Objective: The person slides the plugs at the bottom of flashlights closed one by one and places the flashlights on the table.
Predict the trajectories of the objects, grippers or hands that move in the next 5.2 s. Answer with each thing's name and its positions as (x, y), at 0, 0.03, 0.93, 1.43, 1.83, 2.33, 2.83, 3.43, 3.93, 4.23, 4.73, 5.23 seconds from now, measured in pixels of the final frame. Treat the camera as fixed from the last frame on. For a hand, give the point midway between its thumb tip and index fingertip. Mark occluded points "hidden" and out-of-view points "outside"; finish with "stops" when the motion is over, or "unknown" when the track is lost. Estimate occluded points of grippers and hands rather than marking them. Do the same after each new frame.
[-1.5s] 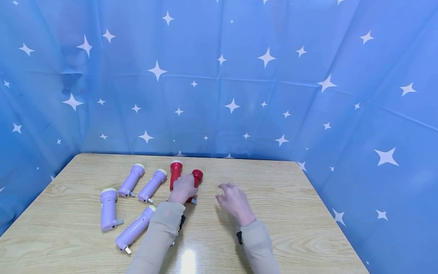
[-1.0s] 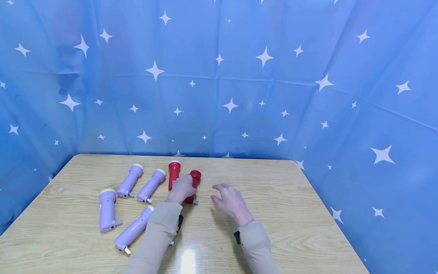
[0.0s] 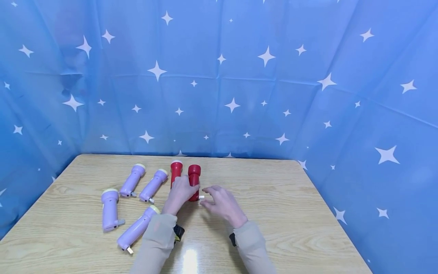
dark red flashlight: (194, 183) (194, 183) (197, 180) (197, 180) (197, 180) (197, 180) (198, 180) (198, 180) (199, 180) (199, 180) (201, 181) (212, 184)
left hand: (200, 185) (200, 184) (201, 180) (202, 180) (202, 180) (203, 181) (203, 181) (203, 180) (205, 181) (205, 181) (206, 182) (217, 185)
right hand: (207, 197) (207, 197) (209, 194) (209, 194) (209, 195) (210, 193) (209, 194) (209, 194) (209, 194) (209, 194) (210, 196) (228, 193)

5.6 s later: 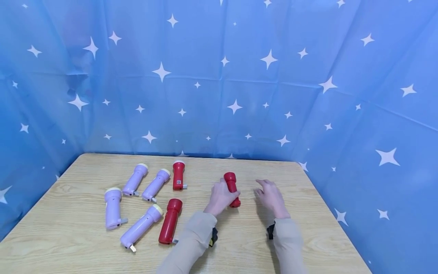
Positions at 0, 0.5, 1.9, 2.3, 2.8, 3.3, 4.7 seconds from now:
dark red flashlight: (233, 190) (248, 195) stops
left hand: (239, 190) (254, 195) (236, 191) (210, 192) (182, 202) (179, 220) (183, 217)
right hand: (261, 185) (269, 185) (260, 185) (254, 186) (252, 190) stops

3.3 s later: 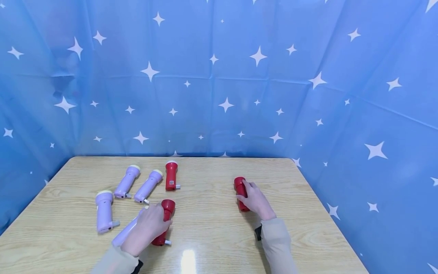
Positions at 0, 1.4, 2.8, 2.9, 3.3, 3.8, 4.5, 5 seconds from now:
dark red flashlight: (164, 222) (168, 218) (189, 198) (189, 198) (192, 195) (192, 192) (193, 189) (194, 188)
left hand: (171, 221) (175, 217) (193, 194) (194, 194) (196, 191) (197, 190) (198, 187) (199, 187)
right hand: (245, 189) (245, 188) (240, 190) (238, 190) (226, 193) (213, 199) (207, 203) (207, 203)

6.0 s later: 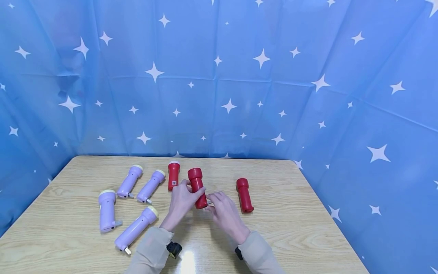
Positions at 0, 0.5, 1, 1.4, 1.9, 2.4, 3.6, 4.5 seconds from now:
right hand: (211, 202) (211, 204) (212, 203) (212, 204) (212, 204) (212, 204) (211, 206) (225, 192)

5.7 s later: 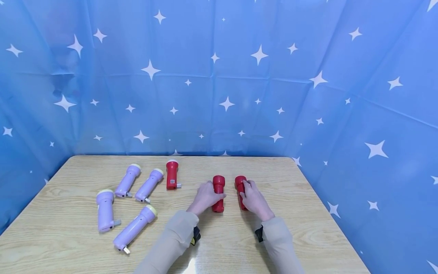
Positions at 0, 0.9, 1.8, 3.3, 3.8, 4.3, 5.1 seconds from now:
dark red flashlight: (218, 193) (230, 192) stops
left hand: (225, 193) (237, 191) (237, 193) (182, 169) (181, 170) (179, 172) (181, 175)

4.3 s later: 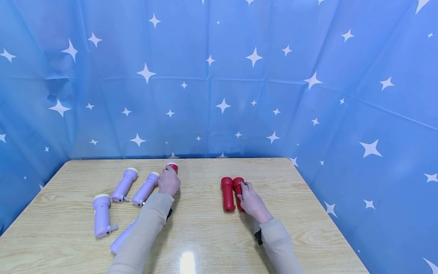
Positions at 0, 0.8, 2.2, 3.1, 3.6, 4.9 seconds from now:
red flashlight with white rim: (170, 177) (171, 179) (175, 175) (181, 173) (184, 176) (189, 179)
left hand: (176, 174) (178, 178) (181, 173) (185, 172) (188, 173) (194, 176)
right hand: (245, 189) (245, 189) (246, 189) (245, 189) (244, 188) (230, 185)

